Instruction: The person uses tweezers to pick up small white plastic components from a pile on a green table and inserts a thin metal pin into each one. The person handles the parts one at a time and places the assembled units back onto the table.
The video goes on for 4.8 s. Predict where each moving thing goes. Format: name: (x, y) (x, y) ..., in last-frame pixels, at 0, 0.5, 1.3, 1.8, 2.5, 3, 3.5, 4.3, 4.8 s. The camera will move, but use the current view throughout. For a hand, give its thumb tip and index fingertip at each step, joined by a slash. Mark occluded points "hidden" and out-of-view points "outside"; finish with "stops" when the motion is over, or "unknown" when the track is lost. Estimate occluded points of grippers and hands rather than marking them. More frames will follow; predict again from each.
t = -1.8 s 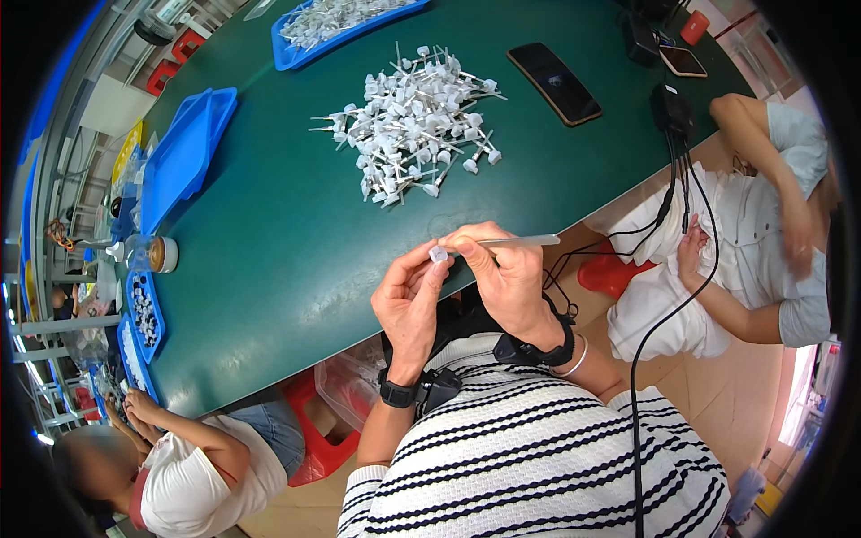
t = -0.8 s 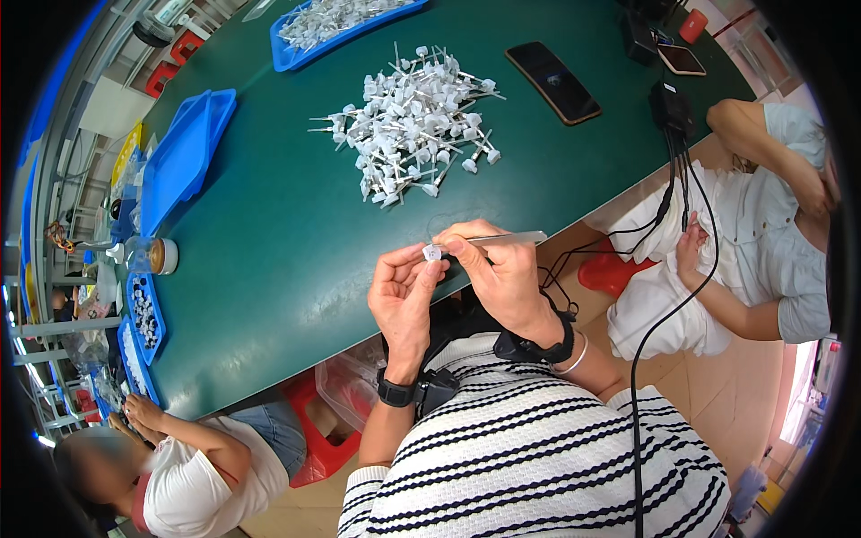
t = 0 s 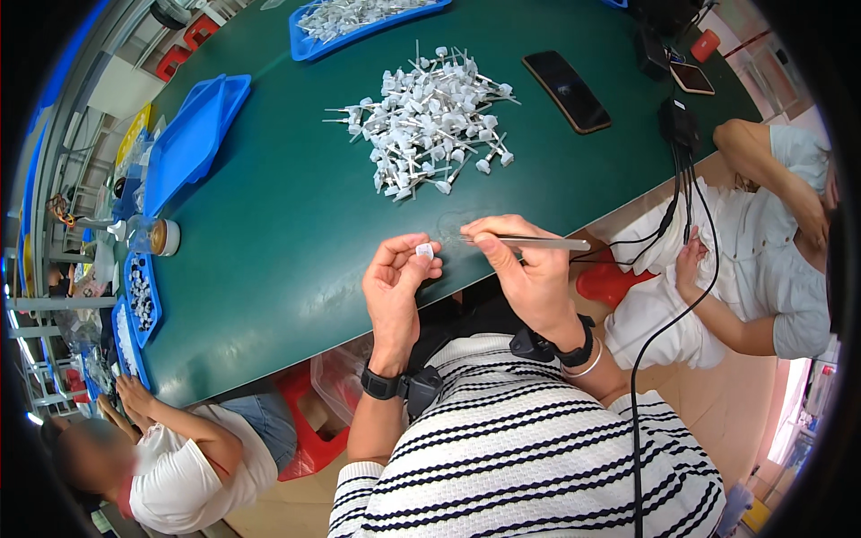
metal tweezers: (525, 242) (520, 257) (561, 238) (536, 236) (536, 247) (534, 241) stops
white plastic component with pin: (424, 252) (409, 272) hidden hidden hidden hidden hidden hidden hidden
white plastic component with pin: (443, 187) (443, 187) (442, 187) (449, 250) (456, 242) stops
left hand: (423, 251)/(421, 237) (409, 266)/(410, 263) (440, 197)/(442, 180) (453, 254)/(445, 244) (460, 252)/(454, 227) (462, 255)/(452, 237) stops
right hand: (475, 236)/(475, 232) (473, 256)/(470, 252) (525, 232)/(517, 229) (495, 233)/(484, 228) (492, 241)/(479, 233) (490, 236)/(477, 231) stops

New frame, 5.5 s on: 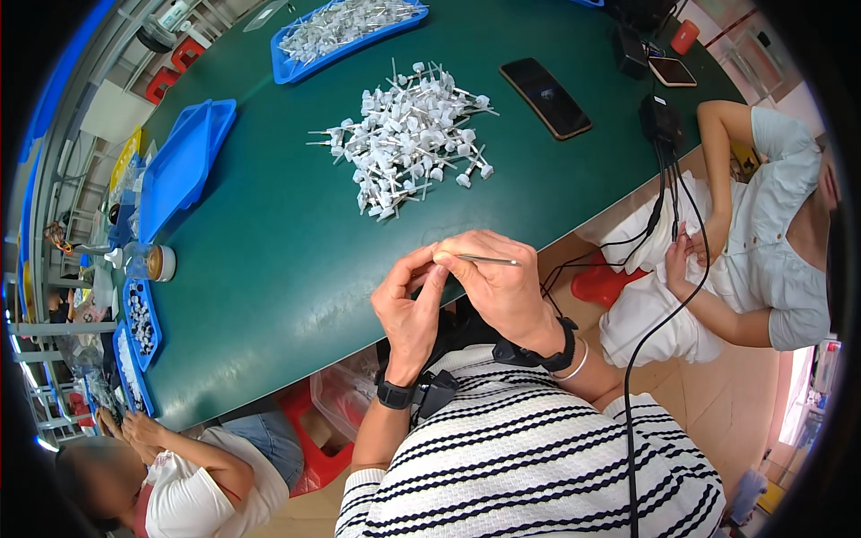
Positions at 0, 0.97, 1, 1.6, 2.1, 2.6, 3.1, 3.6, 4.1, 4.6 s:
metal tweezers: (482, 260) (507, 250) (507, 250) (511, 247) (499, 248) (505, 248) (488, 256) (505, 255) stops
white plastic component with pin: (440, 258) (440, 255) (440, 255) (442, 255) (442, 258) (441, 256) (434, 257) (433, 255) (431, 259) (404, 284)
left hand: (442, 266)/(433, 247) (444, 266)/(430, 249) (443, 266)/(430, 248) (445, 267)/(432, 249) (446, 268)/(432, 249) (445, 267)/(431, 244) (440, 267)/(427, 242) (435, 265)/(431, 243) (431, 271)/(426, 246) (397, 285)/(403, 271)
right hand: (443, 257)/(444, 249) (462, 247)/(452, 242) (463, 246)/(452, 242) (468, 244)/(459, 242) (453, 248)/(454, 247) (460, 244)/(458, 244) (447, 253)/(447, 248) (460, 251)/(455, 245) (473, 249)/(463, 242) (469, 254)/(461, 248)

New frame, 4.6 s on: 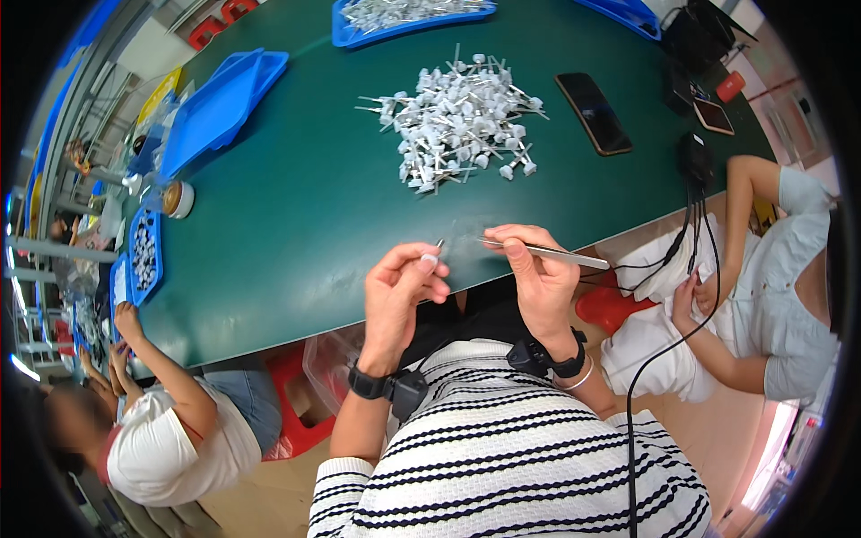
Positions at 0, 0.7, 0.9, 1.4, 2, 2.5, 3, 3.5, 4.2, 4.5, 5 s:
metal tweezers: (545, 252) (553, 248) (569, 253) (543, 252) (534, 258) (543, 262) (539, 257) (536, 253) (532, 253) stops
white plastic component with pin: hidden hidden hidden (420, 199) (461, 240) (455, 245) (466, 244) stops
left hand: (424, 259)/(431, 247) (374, 295)/(371, 285) (435, 182)/(434, 179) (426, 208)/(419, 201) (465, 259)/(466, 237) (456, 252)/(454, 240) (462, 258)/(462, 237) stops
right hand: (506, 240)/(498, 233) (517, 239)/(507, 233) (536, 238)/(526, 233) (509, 245)/(502, 237) (490, 251)/(481, 241) (503, 251)/(492, 242) (494, 244)/(487, 233) (489, 239)/(484, 231) (490, 240)/(479, 234) (491, 241)/(480, 235) (483, 238)/(479, 237)

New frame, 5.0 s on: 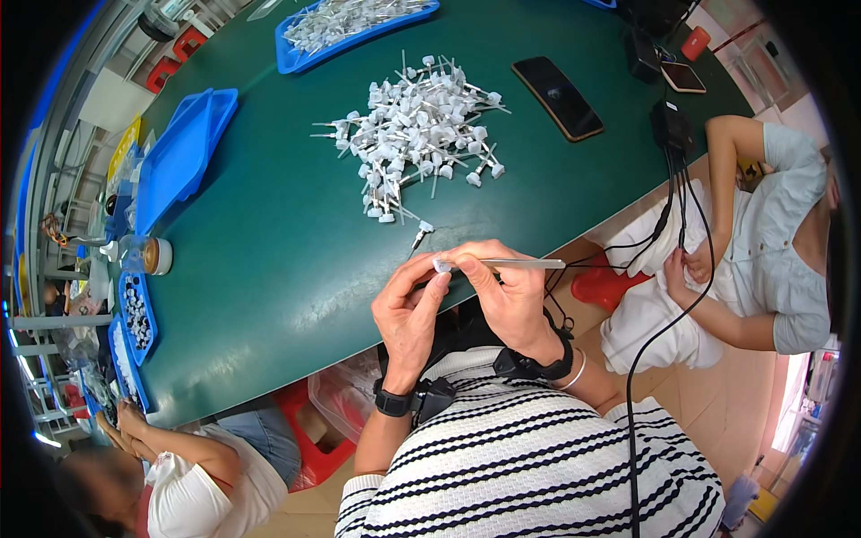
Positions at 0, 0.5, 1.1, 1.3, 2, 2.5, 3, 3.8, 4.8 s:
metal tweezers: (507, 262) (501, 261) (495, 263) (485, 264) (503, 261) (502, 260) (500, 259) (493, 251) (498, 260)

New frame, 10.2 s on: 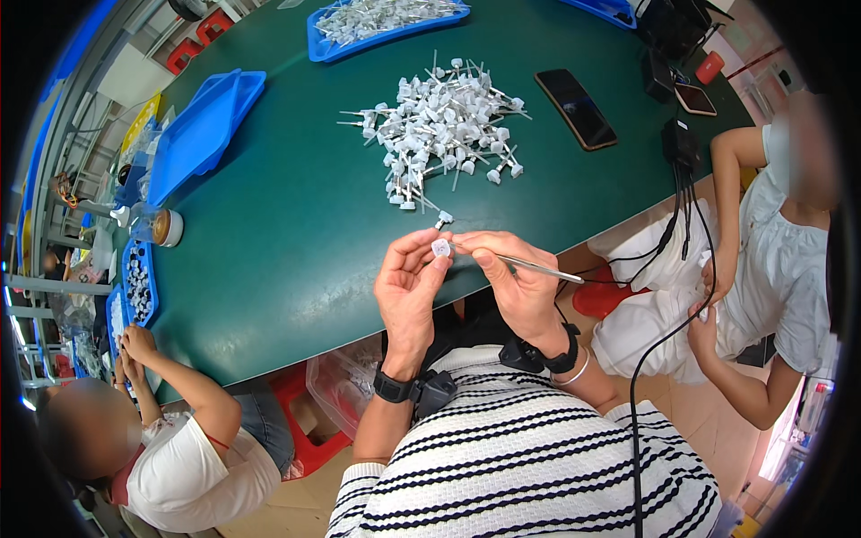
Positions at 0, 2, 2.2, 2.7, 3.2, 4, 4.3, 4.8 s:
metal tweezers: (521, 264) (558, 256) (539, 272) (536, 269) (524, 265) stops
white plastic component with pin: (444, 218) (451, 227) (456, 252) stops
left hand: (444, 258)/(432, 233) (441, 239)/(434, 236) (455, 265)/(446, 254) stops
right hand: (473, 252)/(467, 242) (526, 249)/(515, 237) (497, 265)/(485, 251) (496, 263)/(483, 253) (476, 257)/(469, 243) (480, 254)/(470, 246) (473, 259)/(465, 250) (474, 255)/(468, 243)

